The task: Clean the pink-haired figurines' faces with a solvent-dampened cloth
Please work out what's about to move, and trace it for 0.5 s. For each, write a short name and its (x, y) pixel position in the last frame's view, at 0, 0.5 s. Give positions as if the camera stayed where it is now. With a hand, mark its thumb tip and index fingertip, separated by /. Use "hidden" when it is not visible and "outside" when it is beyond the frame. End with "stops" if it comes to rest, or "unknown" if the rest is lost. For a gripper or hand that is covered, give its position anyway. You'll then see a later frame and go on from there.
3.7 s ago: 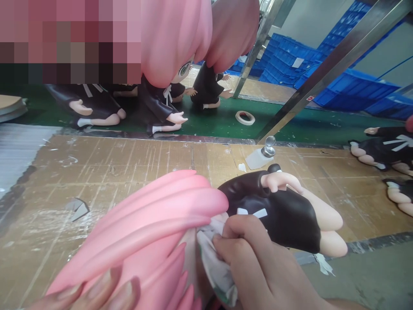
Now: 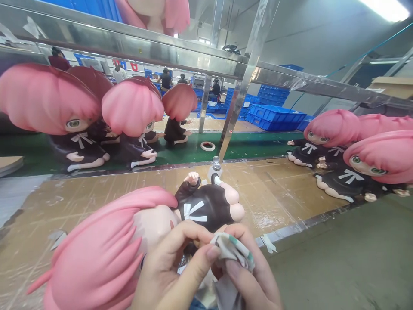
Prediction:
left hand: (215, 243)/(213, 250) (212, 234)/(210, 239)
right hand: (235, 258)/(219, 248) (235, 239)/(224, 239)

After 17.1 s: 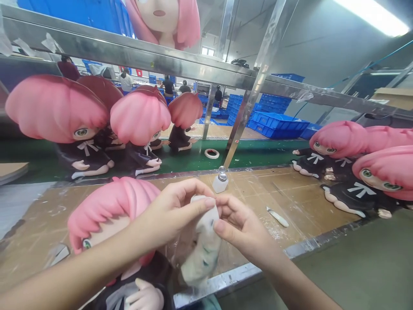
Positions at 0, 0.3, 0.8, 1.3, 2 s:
stained white cleaning cloth: (201, 243) (207, 245) (213, 245) (200, 248) (222, 243)
left hand: (218, 199)/(214, 203) (223, 199)/(217, 204) (220, 197)/(210, 195) (224, 192)/(218, 193) (226, 197)/(213, 207)
right hand: (216, 220)/(210, 210) (218, 218)/(210, 216) (215, 212)/(205, 220) (215, 226)/(225, 207) (226, 214)/(216, 217)

